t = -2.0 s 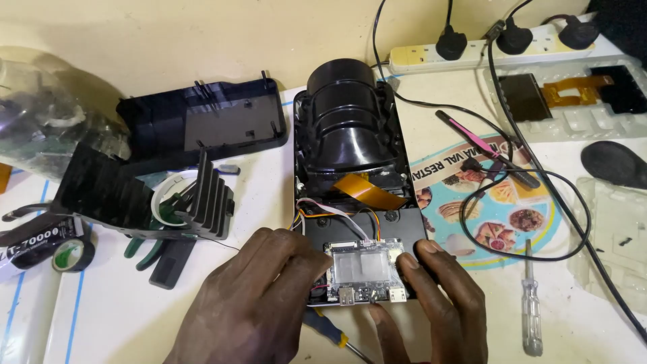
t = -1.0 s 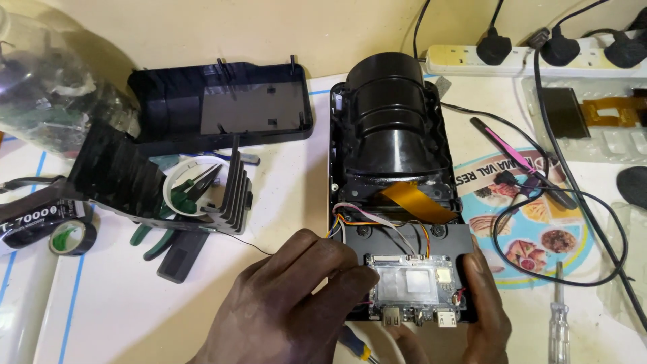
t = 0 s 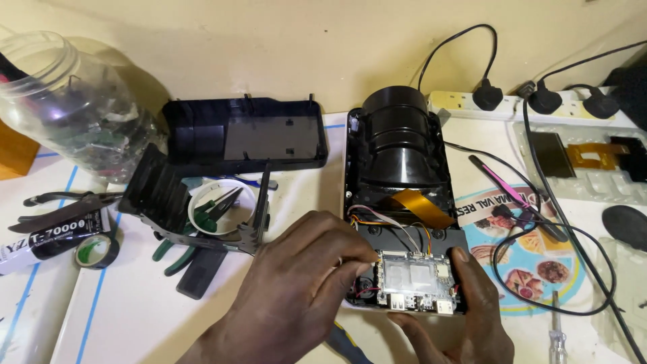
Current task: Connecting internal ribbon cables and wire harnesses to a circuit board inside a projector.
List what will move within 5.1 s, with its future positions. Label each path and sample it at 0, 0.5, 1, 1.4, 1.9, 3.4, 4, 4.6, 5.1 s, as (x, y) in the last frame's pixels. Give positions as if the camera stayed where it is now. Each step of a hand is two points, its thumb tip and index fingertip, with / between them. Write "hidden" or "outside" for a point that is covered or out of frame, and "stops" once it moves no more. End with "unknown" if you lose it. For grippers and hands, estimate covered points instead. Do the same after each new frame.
open projector with black lens: (402, 202) (400, 204) (401, 202) (401, 205) (401, 202) (404, 203) (405, 202) (404, 202) (420, 203)
multicoloured wire harness with white connector: (356, 224) (337, 229) (348, 248) (350, 248) (346, 242) (350, 251) (343, 251) (343, 241) (376, 243)
left hand: (362, 258)/(369, 259) (316, 232)/(316, 227) (336, 254)/(337, 246) (354, 269)/(353, 264) (345, 275)/(356, 269) (339, 259)/(348, 239) (335, 260)/(341, 259) (339, 272)/(344, 236) (382, 272)/(367, 252)
right hand: (394, 315)/(462, 256) (393, 312)/(462, 253) (394, 312)/(463, 251) (394, 312)/(464, 252) (395, 307)/(465, 254) (411, 313)/(478, 257) (409, 312)/(478, 259) (410, 312)/(473, 253) unknown

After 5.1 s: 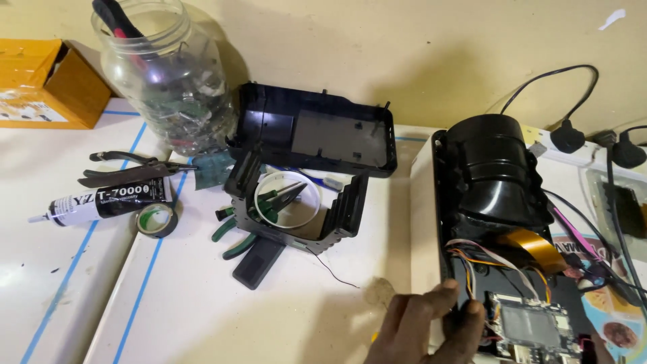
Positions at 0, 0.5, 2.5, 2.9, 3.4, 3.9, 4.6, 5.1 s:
open projector with black lens: (496, 243) (505, 245) (455, 263) (461, 257) (467, 244) (470, 243) (499, 245) (504, 247)
multicoloured wire harness with white connector: (471, 283) (495, 308) (513, 268) (508, 269) (512, 294) (533, 278) (523, 282) (518, 285)
left hand: (476, 315)/(458, 290) (509, 352)/(491, 312) (507, 263)/(515, 255) (529, 304)/(518, 292) (554, 351)/(548, 362) (557, 332)/(569, 342) (531, 346)/(542, 345) (520, 351)/(516, 345)

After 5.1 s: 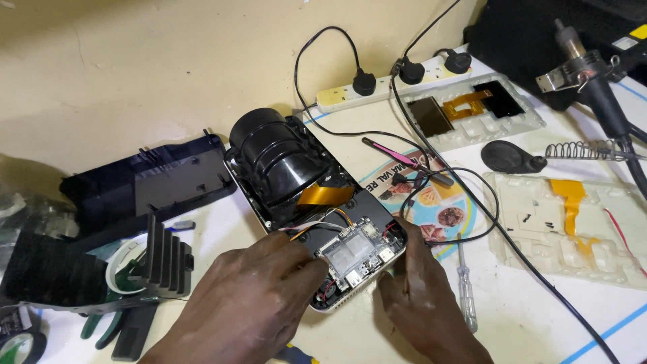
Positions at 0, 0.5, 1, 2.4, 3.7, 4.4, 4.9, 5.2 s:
open projector with black lens: (313, 202) (311, 203) (316, 202) (318, 218) (305, 217) (310, 214) (278, 216) (273, 215)
orange ribbon cable: (326, 195) (326, 195) (326, 195) (323, 211) (241, 247) stops
multicoloured wire harness with white connector: (293, 235) (286, 235) (262, 261) hidden (234, 264) stops
black power cord: (429, 172) (429, 172) (429, 172) (429, 172) (400, 211) (427, 183) (415, 193) (412, 191)
left hand: (311, 284)/(310, 281) (304, 284)/(320, 269) (281, 284)/(284, 271) (296, 232)/(327, 167) (272, 305)/(254, 277) (369, 262)/(251, 270) (330, 271)/(182, 281) (330, 271)/(181, 280)
right hand: (389, 275)/(393, 216) (382, 274)/(388, 219) (380, 281)/(397, 226) (412, 250)/(398, 235) (389, 172)/(399, 165) (379, 226)/(368, 207) (356, 263)/(351, 256) (357, 265)/(350, 263)

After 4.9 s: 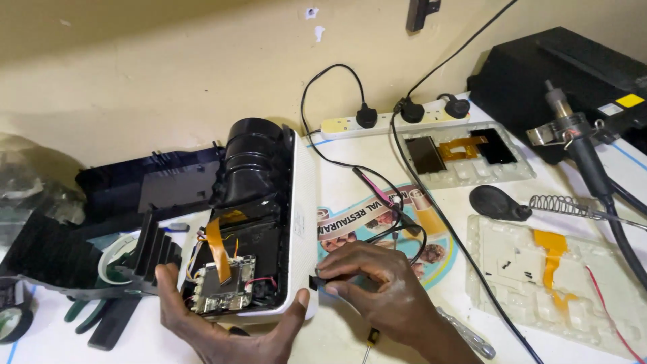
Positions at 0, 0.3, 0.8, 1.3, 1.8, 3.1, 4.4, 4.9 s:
open projector with black lens: (258, 227) (253, 227) (251, 224) (249, 224) (250, 224) (260, 224) (235, 230) (233, 231)
black power cord: (394, 224) (388, 223) (380, 222) (378, 224) (371, 222) (361, 218) (364, 240) (364, 240)
left hand: (299, 286)/(160, 274) (297, 286)/(159, 273) (298, 291)/(160, 269) (296, 290)/(157, 270) (303, 297)/(168, 267) (267, 309)/(215, 258) (223, 302)/(221, 300) (222, 305)/(221, 300)
right hand: (325, 282)/(321, 275) (326, 285)/(319, 282) (322, 286)/(319, 283) (320, 287)/(316, 284) (325, 288)/(319, 290) (335, 291)/(340, 270) (334, 276)/(334, 261) (331, 275)/(332, 261)

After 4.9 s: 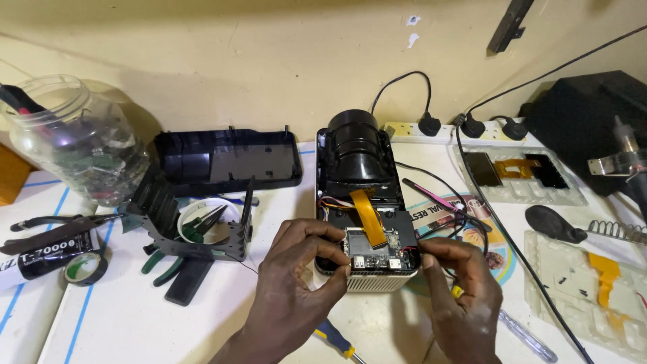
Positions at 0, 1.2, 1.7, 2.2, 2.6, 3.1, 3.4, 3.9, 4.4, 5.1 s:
orange ribbon cable: (368, 217) (363, 204) (364, 191) (375, 184) stops
right hand: (430, 259)/(428, 247) (379, 196)/(381, 184) (374, 200)/(372, 193) (394, 188)/(395, 189) stops

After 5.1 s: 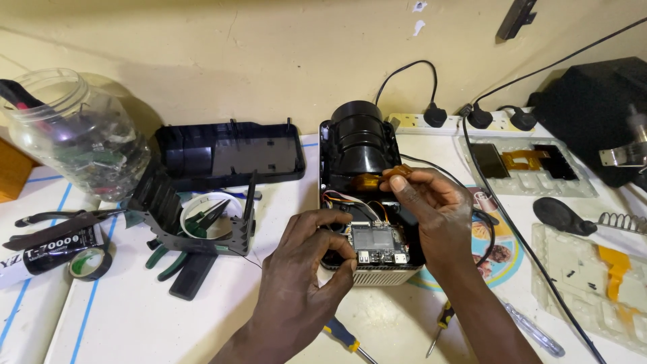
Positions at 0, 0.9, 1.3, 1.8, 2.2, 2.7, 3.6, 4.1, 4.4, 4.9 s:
orange ribbon cable: (379, 180) (379, 178) (380, 177) (379, 177) (377, 178) (378, 177) (388, 167) (383, 171) (381, 168) (380, 183)
left hand: (347, 265)/(351, 262) (349, 261)/(352, 258) (328, 245)/(331, 237) (340, 250)/(317, 207) (342, 250)/(321, 208) (306, 222)/(337, 220) (311, 206)/(349, 201) (318, 215)/(336, 214) (321, 211)/(342, 211) (320, 213)/(329, 204)
right hand: (395, 184)/(400, 183) (393, 181)/(392, 179) (395, 182)/(391, 178) (395, 180)/(391, 177) (394, 182)/(391, 178) (396, 185)/(397, 182) (409, 164)/(401, 164) (403, 174)/(397, 174) (406, 172)/(397, 173) (413, 191)/(401, 176)

